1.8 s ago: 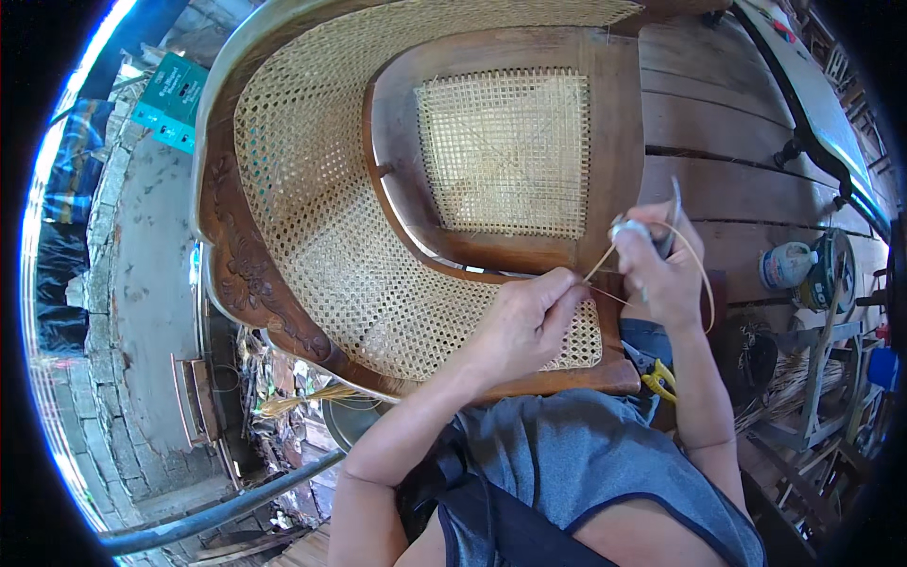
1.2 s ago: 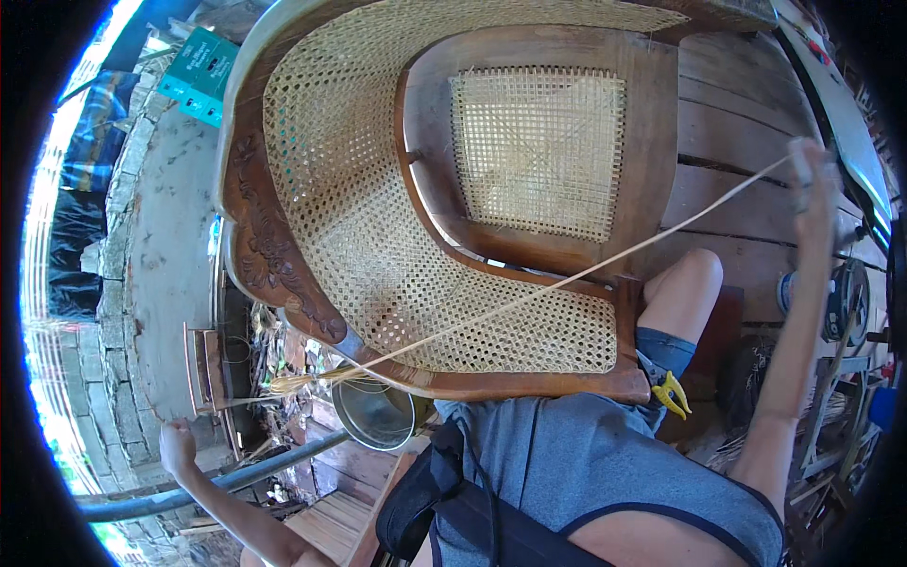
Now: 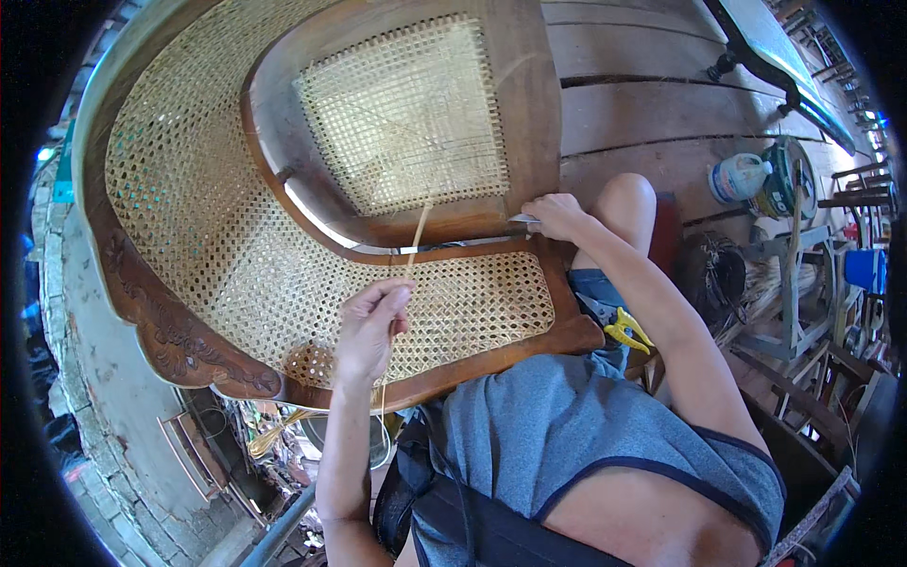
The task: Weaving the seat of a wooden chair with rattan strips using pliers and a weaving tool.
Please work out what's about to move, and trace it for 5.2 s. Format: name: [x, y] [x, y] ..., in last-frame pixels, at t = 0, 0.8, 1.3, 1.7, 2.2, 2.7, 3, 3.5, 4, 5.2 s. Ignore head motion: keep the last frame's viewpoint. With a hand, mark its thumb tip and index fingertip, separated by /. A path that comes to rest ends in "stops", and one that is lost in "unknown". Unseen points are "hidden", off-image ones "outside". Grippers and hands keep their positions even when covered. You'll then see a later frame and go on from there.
long rattan strip: [408, 272] [473, 245] [470, 225] [473, 216] [529, 184] [564, 192] [608, 173] [552, 195] hidden [306, 304]
metal weaving tool with grey handle: [527, 218] [522, 216] [584, 160] [594, 153] [590, 179] [650, 160] [650, 179] [576, 191] [435, 154] [345, 118]
left hand: [402, 291]/[408, 281] [461, 261]/[464, 253] [414, 281]/[421, 282] [405, 287]/[410, 282] [506, 215]/[509, 201] [537, 215]/[546, 205] [583, 199]/[590, 195] [530, 205]/[541, 199] [322, 138]/[327, 133] [299, 73]/[296, 73]
right hand: [534, 230]/[532, 218] [485, 225]/[484, 234] [543, 155]/[538, 159] [553, 142]/[547, 143] [539, 177]/[545, 177] [597, 158]/[603, 154] [607, 179]/[608, 171] [571, 197]/[566, 175] [430, 162]/[438, 162] [321, 96]/[322, 109]

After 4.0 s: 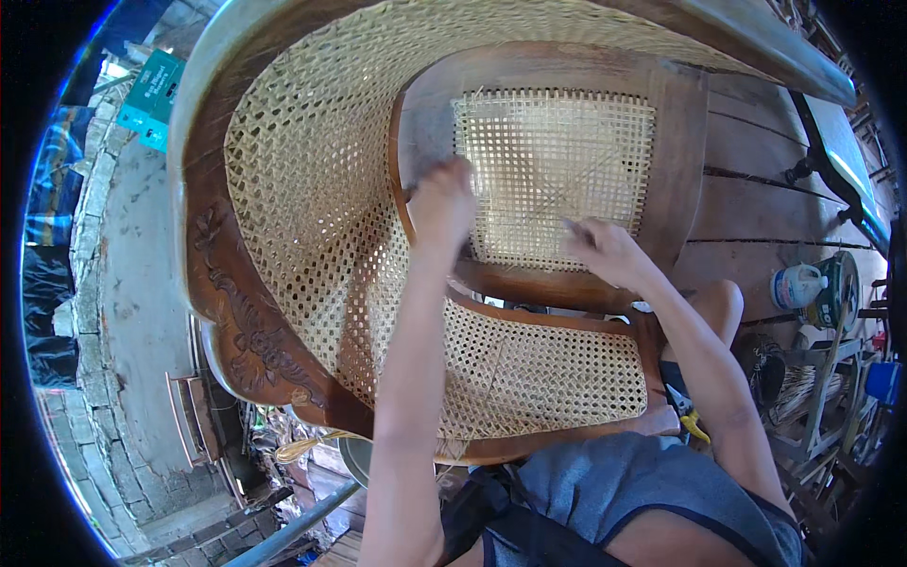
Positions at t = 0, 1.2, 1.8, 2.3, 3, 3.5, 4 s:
long rattan strip: hidden [405, 346] [400, 327] [400, 323] [411, 330] stops
metal weaving tool with grey handle: [578, 231] [490, 161] [473, 159] [472, 157] [475, 154] [469, 158] [485, 156]
left hand: [465, 176]/[469, 172] [446, 95]/[442, 93] [451, 96]/[452, 88] [450, 95]/[455, 89] [447, 103]/[463, 84] [450, 98]/[467, 86] [455, 101]/[468, 85]
right hand: [573, 237]/[578, 239] [468, 129]/[466, 143] stops

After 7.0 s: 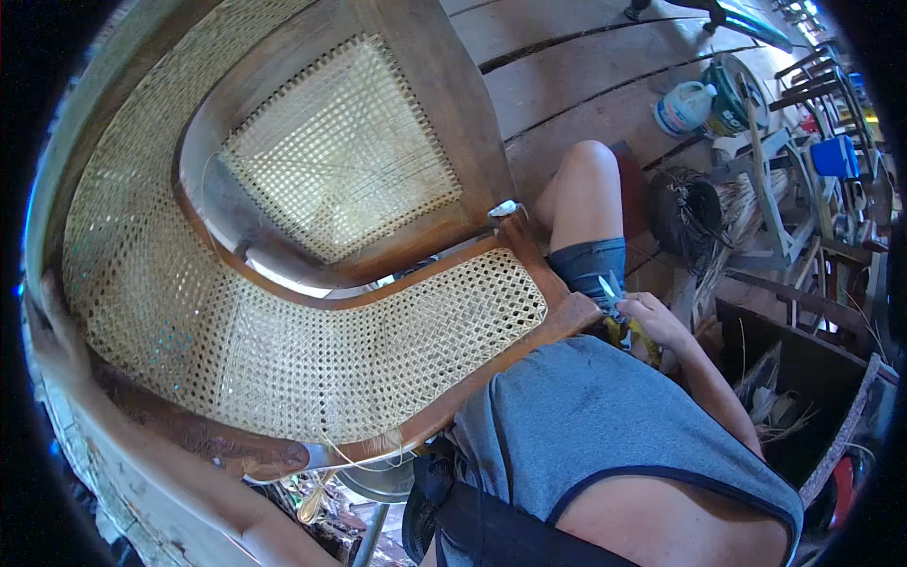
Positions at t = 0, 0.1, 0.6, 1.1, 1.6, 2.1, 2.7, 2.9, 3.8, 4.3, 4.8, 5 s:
long rattan strip: [329, 439] [329, 439] [329, 439] [329, 439] [329, 439] [329, 439] [329, 439] [343, 442] [385, 447] [342, 445] stops
metal weaving tool with grey handle: [615, 288] [610, 293] [627, 277] [575, 203] [583, 224] [624, 349] [532, 385] [515, 381] [258, 158] [272, 149] [302, 139] [312, 152]
yellow-handled pliers: [624, 323] [626, 327] [607, 322] [509, 213] [506, 217] [562, 367] hidden hidden hidden hidden hidden hidden
right hand: [619, 304]/[618, 319] [612, 312]/[608, 323] [604, 283]/[605, 285] [502, 223]/[521, 209] [507, 238]/[531, 221] [561, 390]/[559, 354] [495, 343]/[485, 362] [476, 354]/[464, 365] [253, 163]/[267, 151] [275, 153]/[284, 152] [288, 149]/[306, 143] [302, 161]/[318, 147]

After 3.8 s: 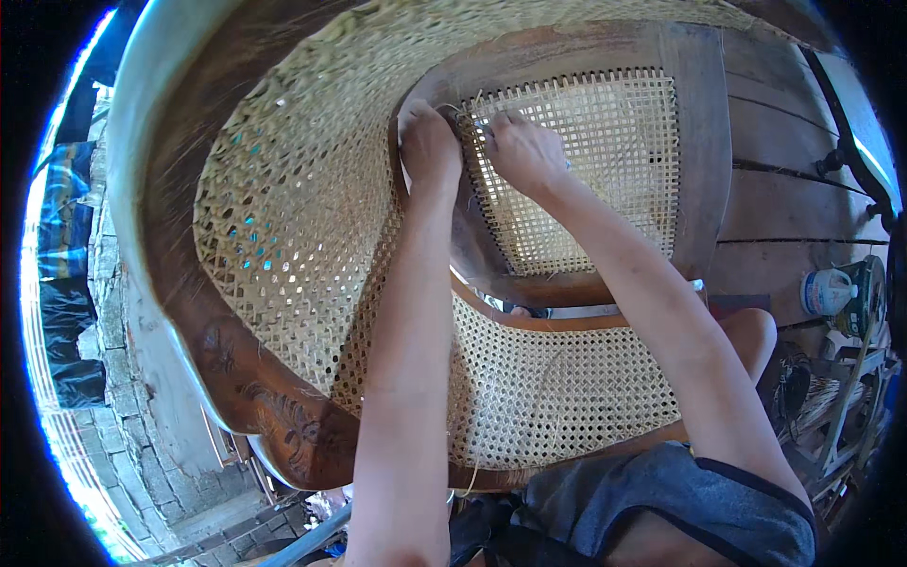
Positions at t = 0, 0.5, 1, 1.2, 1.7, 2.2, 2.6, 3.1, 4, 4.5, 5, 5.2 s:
long rattan strip: [472, 475] [432, 458] [436, 457] [434, 459] [433, 443] [429, 413] [428, 421] [427, 398] [428, 447] [433, 460] stops
metal weaving tool with grey handle: [490, 133] [507, 132] [563, 147] [555, 162] [495, 150] [481, 141] [488, 161] [493, 169] [511, 145] [576, 178] [565, 182] [507, 169]
left hand: [436, 118]/[427, 110] [436, 121]/[432, 125] [519, 140]/[515, 132] [481, 119]/[479, 112] [458, 103]/[456, 101] [456, 98]/[454, 94] [462, 94]/[458, 88] [462, 100]/[461, 98] [467, 120]/[467, 110] [472, 115]/[466, 108] [497, 118]/[496, 113] [479, 110]/[474, 104]
right hand: [485, 136]/[501, 131] [510, 138]/[517, 141] [545, 149]/[561, 152] [543, 165]/[561, 159] [492, 149]/[494, 166] [473, 152]/[477, 160] [487, 145]/[483, 158] [484, 138]/[481, 151] [499, 152]/[500, 156] [563, 174]/[568, 179] [542, 142]/[543, 176] [506, 170]/[502, 189]

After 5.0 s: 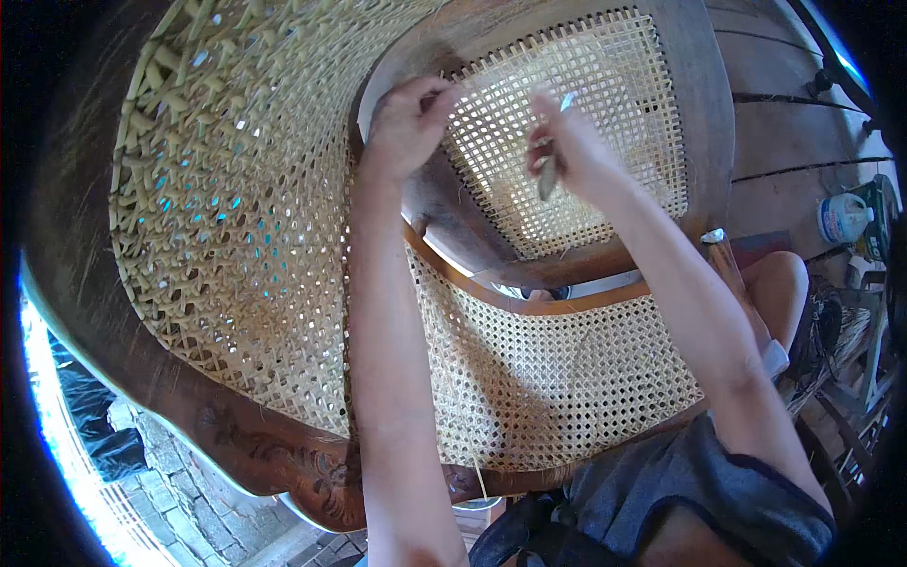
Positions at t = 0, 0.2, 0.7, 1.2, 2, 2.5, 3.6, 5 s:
long rattan strip: [476, 465] [474, 468] [467, 451] [467, 443] [473, 463] [483, 476] [556, 148] [444, 419]
metal weaving tool with grey handle: [553, 153] [487, 153] [473, 148] [491, 168] [493, 127] [532, 148] [665, 200] hidden
left hand: [463, 100]/[461, 95] [441, 97]/[435, 91] [440, 96]/[433, 91] [449, 109]/[444, 98] [441, 114]/[441, 103] [395, 114]/[395, 109] [390, 108]/[386, 111] [383, 137]/[386, 127]
right hand: [517, 115]/[528, 152] [486, 154]/[487, 175] [467, 135]/[469, 154] [463, 122]/[471, 147] [498, 142]/[512, 145] [517, 160]/[510, 150] [656, 195]/[654, 186] [742, 450]/[740, 433]

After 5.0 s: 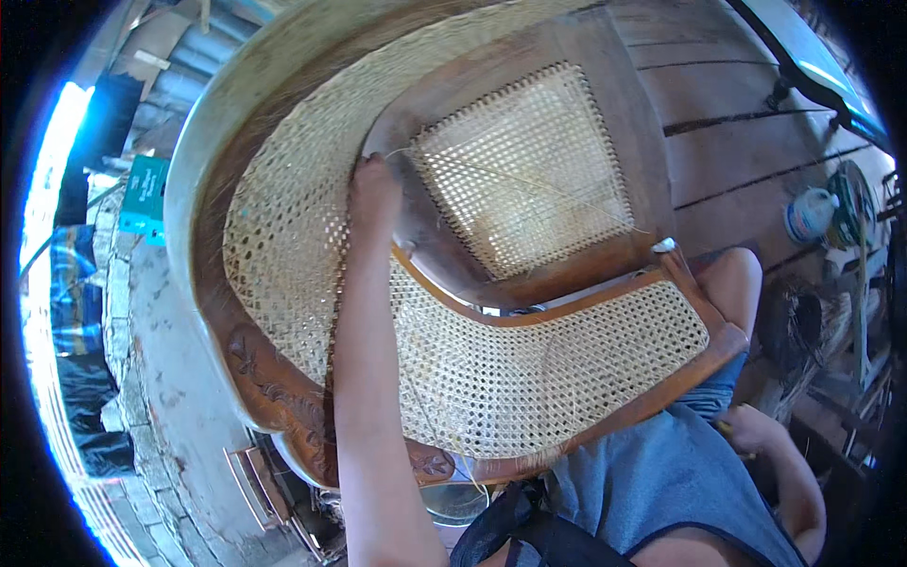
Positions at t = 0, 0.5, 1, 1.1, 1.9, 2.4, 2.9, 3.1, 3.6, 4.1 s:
long rattan strip: [425, 414] [423, 404] [448, 404] [463, 413] [437, 293] [457, 464] [459, 430] [454, 426] [446, 395] [453, 395]
metal weaving tool with grey handle: hidden [521, 252] hidden hidden hidden [493, 225] [431, 176] [434, 175] [440, 184] [440, 191]
yellow-handled pliers: [724, 427] [479, 225] [458, 193] [540, 263] [715, 410] hidden hidden hidden hidden hidden
left hand: [377, 175]/[380, 168] [383, 159]/[382, 164] [385, 159]/[385, 164] [387, 173]/[388, 177] [429, 185]/[432, 173] [403, 143]/[400, 147] [398, 142]/[396, 138] [402, 141]/[401, 135] stops
right hand: [724, 438]/[719, 422] [467, 233]/[466, 225] [442, 210]/[462, 214] [522, 280]/[545, 272] [717, 398]/[725, 384] [464, 215]/[478, 224] [424, 168]/[430, 183] [426, 170]/[432, 184] [421, 163]/[419, 178] [425, 166]/[420, 174]

